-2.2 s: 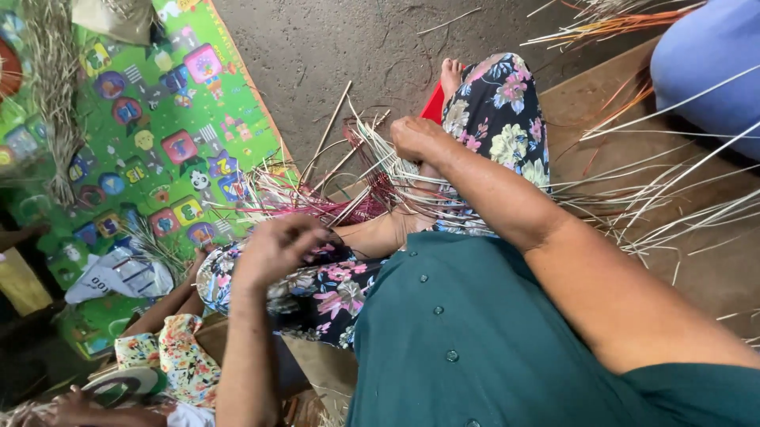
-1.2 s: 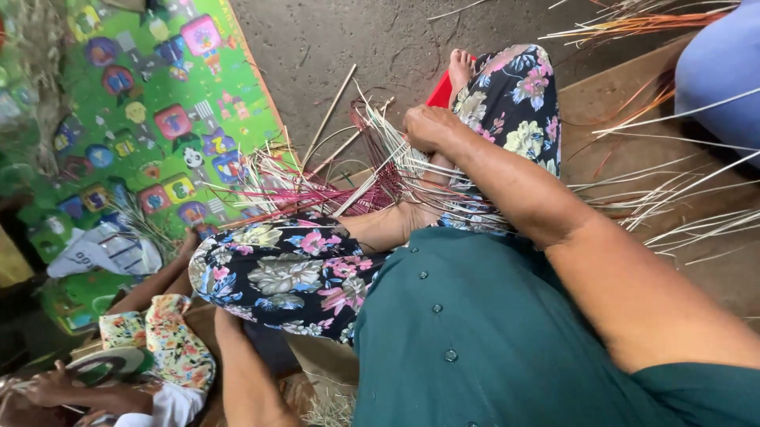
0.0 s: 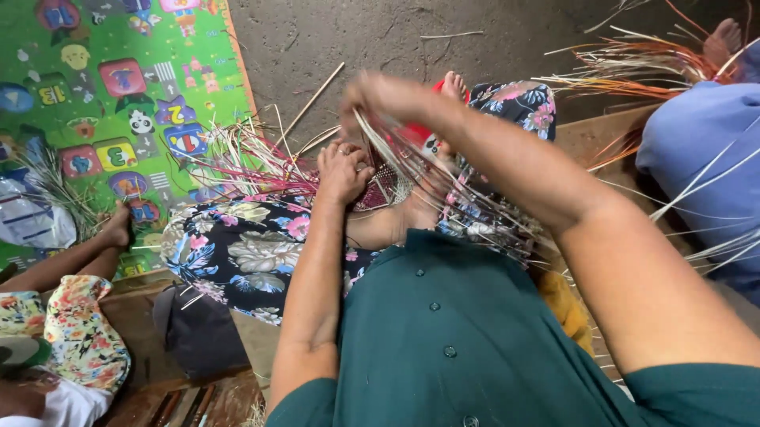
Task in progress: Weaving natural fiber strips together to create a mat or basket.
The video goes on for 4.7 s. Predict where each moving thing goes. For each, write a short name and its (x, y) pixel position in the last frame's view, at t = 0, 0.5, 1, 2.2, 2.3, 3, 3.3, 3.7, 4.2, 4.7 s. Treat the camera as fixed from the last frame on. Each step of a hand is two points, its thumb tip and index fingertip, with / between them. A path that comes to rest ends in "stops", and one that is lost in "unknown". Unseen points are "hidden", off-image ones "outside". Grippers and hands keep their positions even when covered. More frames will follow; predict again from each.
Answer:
maroon and cream woven piece with loose fiber strips: (389, 181) (385, 178) (378, 185) (376, 189) (378, 188) (376, 186) (383, 186) (381, 191) (385, 186) (385, 183)
left hand: (373, 171)/(364, 164) (364, 172)/(358, 165) (365, 175)/(360, 167) (362, 179)/(353, 164) (362, 179)/(354, 172) (360, 171)/(357, 163) (371, 179)/(359, 173) (374, 179)/(349, 160) (380, 179)/(363, 169) (369, 184)/(363, 167)
right hand: (353, 108)/(342, 116) (415, 155)/(401, 143) (381, 159)/(384, 161) (376, 174)/(378, 173) (369, 165)/(370, 163) (379, 176)/(381, 175) (372, 159)/(376, 160) (382, 178)/(383, 171) (382, 168)/(391, 163) (384, 163)/(384, 157)

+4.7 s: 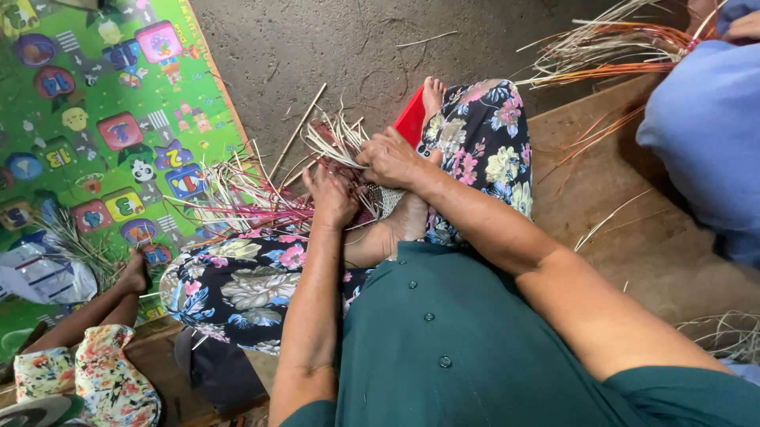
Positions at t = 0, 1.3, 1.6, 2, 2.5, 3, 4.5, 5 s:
left hand: (356, 196)/(348, 181) (363, 184)/(348, 183) (353, 187)/(346, 186) (360, 182)/(352, 186) (355, 188)/(349, 190) (355, 188)/(352, 187) (351, 182)/(344, 182) (358, 181)/(352, 184)
right hand: (366, 176)/(366, 170) (370, 176)/(378, 172) (374, 191)/(376, 187) (362, 170)/(371, 165) (375, 187)/(377, 180) (370, 182)/(372, 172) (373, 187)/(374, 182) (374, 172)/(375, 164)

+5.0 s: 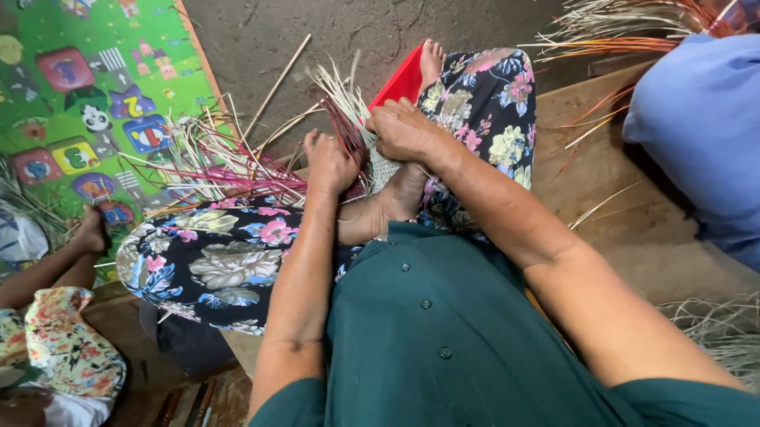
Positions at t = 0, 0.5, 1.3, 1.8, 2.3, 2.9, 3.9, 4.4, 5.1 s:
left hand: (360, 155)/(353, 157) (358, 148)/(350, 158) (362, 156)/(353, 155) (355, 149)/(351, 153) (362, 150)/(357, 151) (367, 153)/(361, 153) (365, 153)/(356, 148) (355, 147)/(353, 155) (341, 149)/(337, 157)
right hand: (378, 146)/(380, 137) (381, 161)/(383, 154) (374, 140)/(378, 133) (377, 147)/(380, 144) (376, 133)/(383, 133) (372, 132)/(375, 128) (377, 135)/(381, 131) (384, 144)/(388, 141) (373, 138)/(381, 138)

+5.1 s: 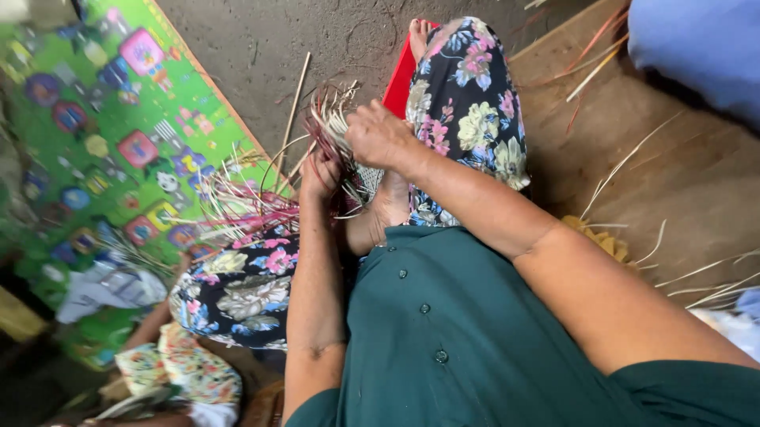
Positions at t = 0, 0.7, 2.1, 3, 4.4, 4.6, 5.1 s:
left hand: (338, 160)/(338, 167) (352, 162)/(350, 154) (347, 157)/(345, 144) (346, 155)/(342, 145) (351, 151)/(347, 148) (345, 153)/(345, 152) (356, 143)/(348, 149)
right hand: (358, 145)/(365, 142) (368, 139)/(370, 137) (371, 128)/(369, 139) (358, 138)/(353, 137) (360, 132)/(363, 129) (365, 139)/(358, 136) (353, 127)/(353, 126)

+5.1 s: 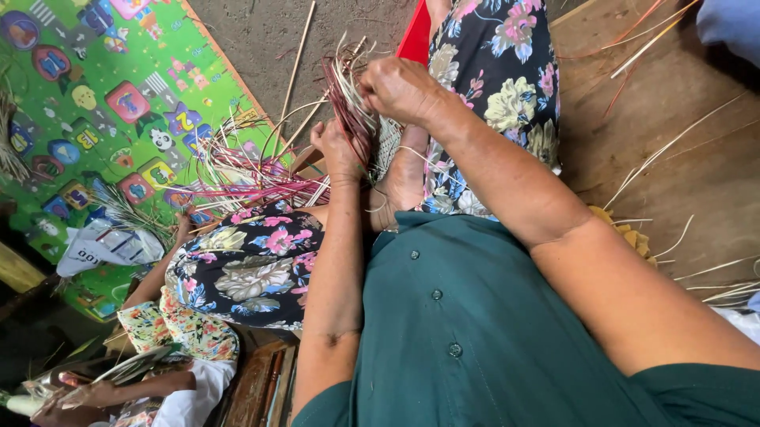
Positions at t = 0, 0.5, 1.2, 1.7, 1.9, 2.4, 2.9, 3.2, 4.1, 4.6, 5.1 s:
maroon and cream woven piece with loose fiber strips: (376, 145) (377, 143) (356, 161) (358, 160) (355, 166) (348, 169) (359, 153) (370, 144) (372, 151) (378, 147) (379, 143)
left hand: (369, 118)/(360, 124) (370, 122)/(366, 122) (327, 95)/(328, 102) (316, 82)/(309, 93) (321, 67)/(311, 70) (289, 31)/(292, 43) (227, 33)/(230, 46) (202, 35)/(152, 34) (457, 215)/(465, 184) (330, 147)/(326, 139) (356, 141)/(343, 142)
right hand: (367, 101)/(367, 100) (382, 89)/(370, 96) (344, 143)/(349, 96) (375, 166)/(371, 147) (351, 166)/(345, 154) (381, 209)/(364, 190) (547, 242)/(539, 235) (652, 209)/(676, 254) (388, 100)/(383, 98) (383, 109)/(377, 101) (389, 110)/(370, 88)

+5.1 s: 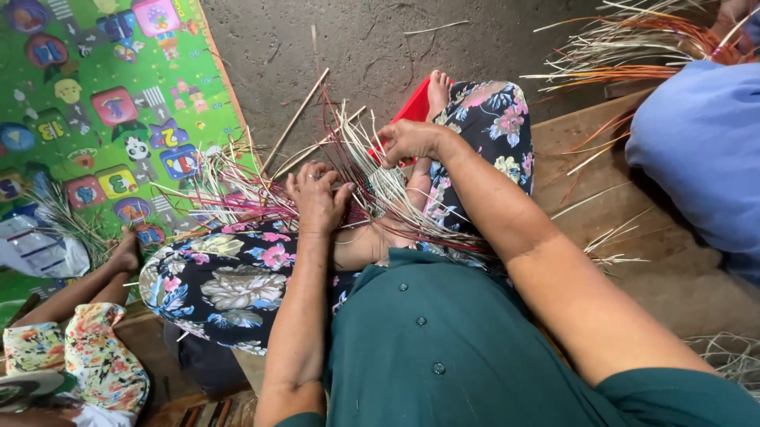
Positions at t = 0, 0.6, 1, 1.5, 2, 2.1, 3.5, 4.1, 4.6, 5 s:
maroon and cream woven piece with loose fiber strips: (373, 193) (370, 192) (370, 190) (366, 194) (357, 194) (356, 194) (381, 198) (378, 194) (380, 199) (387, 206)
left hand: (353, 187)/(340, 186) (335, 181)/(322, 180) (378, 151)/(377, 147) (344, 147)/(340, 144) (402, 189)/(406, 181) (398, 196)/(406, 184) (387, 164)/(376, 155) (368, 161)/(356, 152) (388, 164)/(371, 159) (395, 168)/(378, 168)
right hand: (389, 168)/(375, 147) (390, 160)/(383, 154) (390, 156)/(385, 155) (380, 160)/(370, 152) (373, 125)/(370, 113) (391, 101)/(388, 99) (369, 184)/(373, 182) (377, 152)/(380, 157) (476, 38)/(468, 37) (379, 168)/(387, 165)

